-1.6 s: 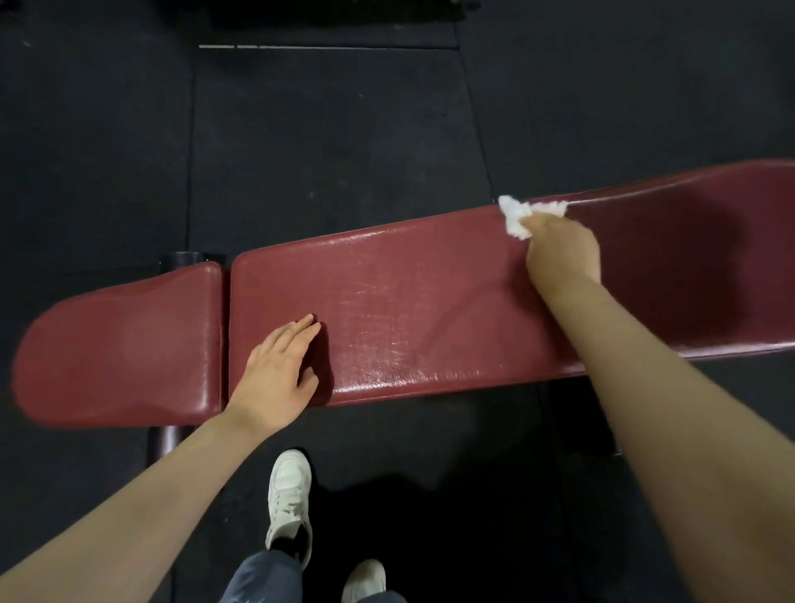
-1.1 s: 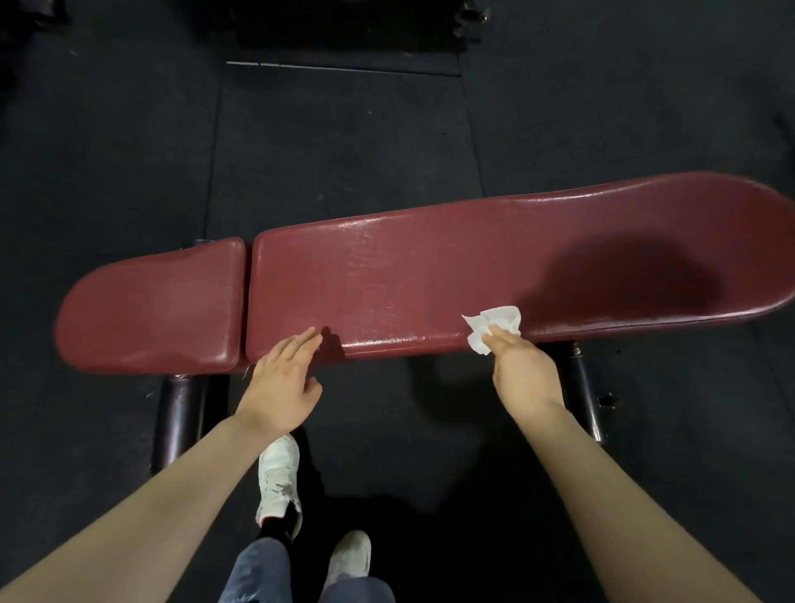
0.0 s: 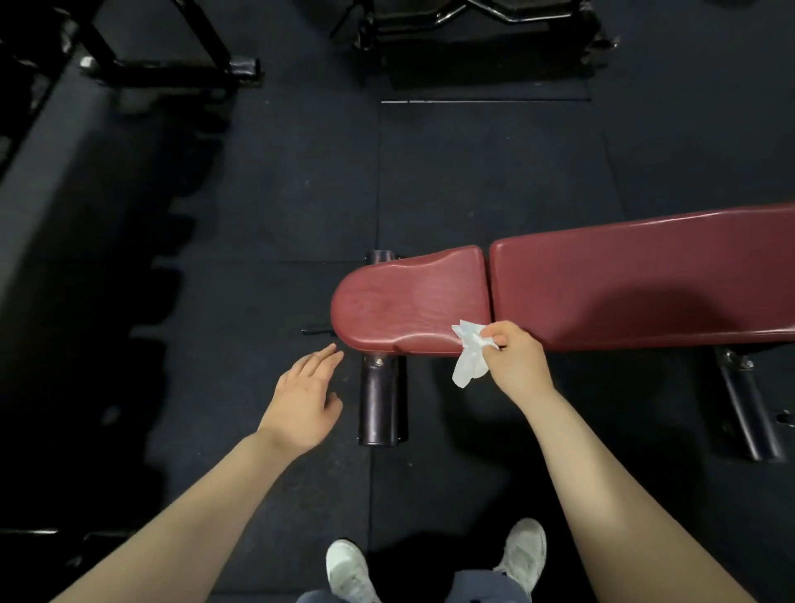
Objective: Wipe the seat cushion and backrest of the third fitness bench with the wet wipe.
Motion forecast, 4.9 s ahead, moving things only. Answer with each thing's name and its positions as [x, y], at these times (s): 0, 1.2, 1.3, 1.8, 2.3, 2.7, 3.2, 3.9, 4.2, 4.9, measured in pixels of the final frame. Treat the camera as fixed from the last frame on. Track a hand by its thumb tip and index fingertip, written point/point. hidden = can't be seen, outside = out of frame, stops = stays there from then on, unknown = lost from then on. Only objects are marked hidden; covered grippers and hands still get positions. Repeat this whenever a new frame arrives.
crumpled white wet wipe: [471, 352] [439, 260] [440, 260] [419, 262] [428, 247] [371, 260] [444, 256] [425, 270] [337, 306] [338, 304]
left hand: [330, 395]/[338, 350] [317, 320]/[326, 299] [319, 323]/[324, 304] [326, 320]/[326, 305] [324, 312]/[339, 298] [326, 298]/[338, 303] [330, 292]/[334, 306] [322, 303]/[337, 296] [327, 290]/[333, 295] [331, 285]/[324, 301]
right hand: [497, 351]/[480, 333] [447, 264]/[445, 256] [447, 262]/[447, 255] [419, 277]/[415, 259] [429, 257]/[424, 245] [367, 278]/[359, 268] [452, 271]/[450, 263] [426, 285]/[424, 280] [343, 313]/[338, 303] [339, 307]/[338, 302]

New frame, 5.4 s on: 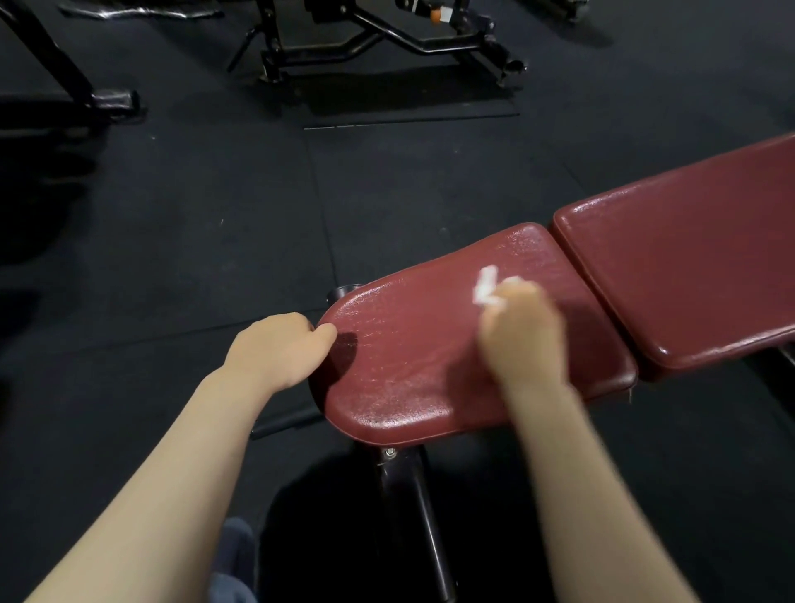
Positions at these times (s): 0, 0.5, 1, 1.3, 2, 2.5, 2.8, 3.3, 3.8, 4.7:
crumpled white wet wipe: [487, 286] [498, 326] [346, 385] [598, 326] [584, 369] [339, 419] [539, 405] [389, 415] [331, 301] [384, 401]
left hand: [324, 322]/[299, 353] [319, 322]/[295, 352] [328, 320]/[302, 352] [325, 320]/[303, 353] [316, 327]/[297, 357] [317, 333]/[300, 363] [316, 331]/[301, 359] [306, 342]/[300, 362] [279, 332]/[294, 336] [316, 346]/[326, 342]
right hand: [495, 297]/[492, 284] [529, 327]/[502, 322] [357, 414]/[339, 393] [613, 348]/[611, 345] [595, 388]/[591, 379] [361, 447]/[347, 433] [560, 424]/[544, 408] [407, 440]/[382, 439] [341, 281]/[346, 284] [404, 401]/[403, 407]

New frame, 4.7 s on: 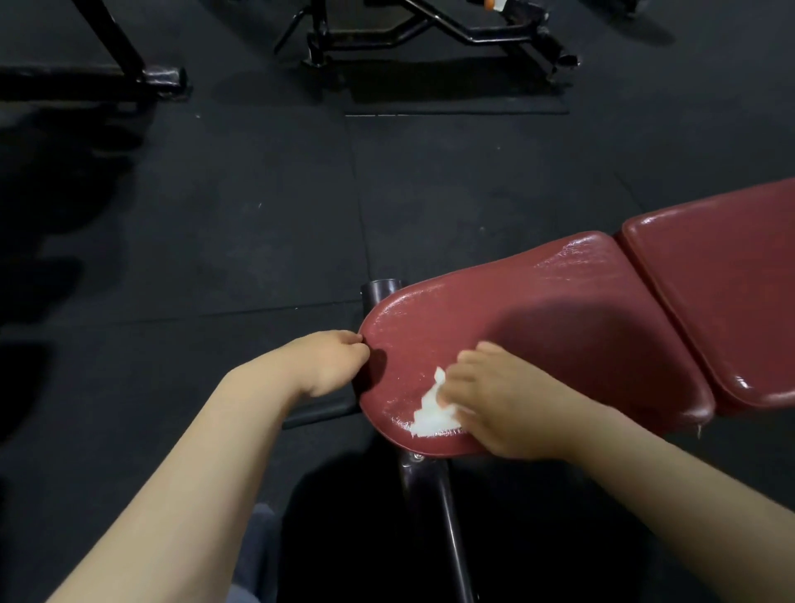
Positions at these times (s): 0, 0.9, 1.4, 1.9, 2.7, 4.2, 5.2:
crumpled white wet wipe: [434, 409] [468, 264] [543, 389] [540, 341] [606, 363] [623, 280] [682, 387]
left hand: [364, 344]/[371, 339] [401, 341]/[413, 309] [408, 323]/[430, 282] [422, 319]/[441, 286] [439, 308]/[459, 275] [455, 330]/[480, 283] [445, 350]/[484, 302]
right hand: [456, 411]/[453, 417] [491, 259]/[490, 260] [567, 400]/[561, 398] [553, 350]/[553, 354] [625, 390]/[616, 378] [637, 291]/[634, 295] [711, 410]/[690, 402]

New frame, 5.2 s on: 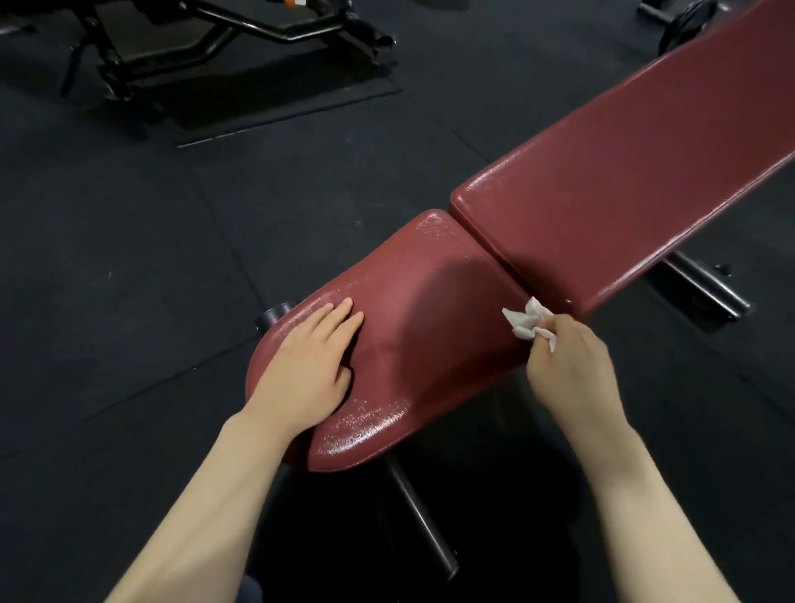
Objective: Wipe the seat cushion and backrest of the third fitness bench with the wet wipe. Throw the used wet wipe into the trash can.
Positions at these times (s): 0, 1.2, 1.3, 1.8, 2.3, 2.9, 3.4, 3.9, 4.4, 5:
crumpled white wet wipe: [529, 322] hidden hidden hidden hidden hidden hidden hidden hidden outside

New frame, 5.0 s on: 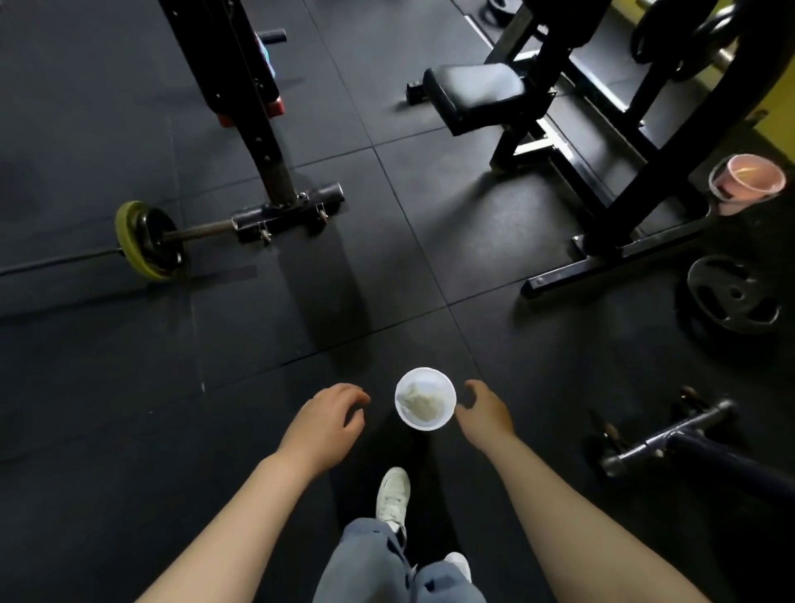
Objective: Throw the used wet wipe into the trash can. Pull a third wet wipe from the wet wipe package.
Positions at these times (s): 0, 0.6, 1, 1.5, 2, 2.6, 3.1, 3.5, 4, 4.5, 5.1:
left hand: [360, 407]/[369, 396] [469, 389]/[476, 382] [633, 586]/[634, 566] outside outside outside outside outside outside outside outside
right hand: [460, 406]/[464, 383] [586, 476]/[604, 457] outside outside outside outside outside outside outside outside outside

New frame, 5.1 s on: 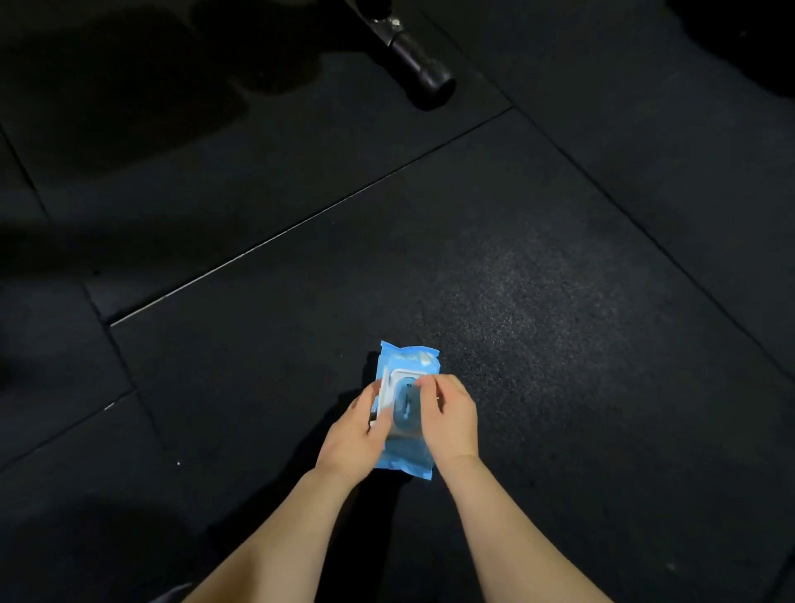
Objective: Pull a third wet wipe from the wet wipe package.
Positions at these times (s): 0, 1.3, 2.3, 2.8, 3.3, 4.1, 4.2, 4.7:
fresh white wet wipe: hidden hidden hidden [406, 404] [405, 410] [398, 414] [401, 410] [443, 368]
left hand: [388, 404]/[388, 378] [383, 408]/[374, 363] [380, 404]/[383, 375] [412, 420]/[389, 381] [403, 420]/[384, 384] [403, 419]/[383, 380] [400, 422]/[383, 383] [402, 408]/[378, 378]
right hand: [426, 382]/[413, 391] [413, 382]/[409, 380] [409, 409]/[404, 409] [408, 421]/[410, 427] [412, 398]/[411, 402] [405, 402]/[418, 417] [412, 396]/[425, 411] [468, 354]/[457, 358]

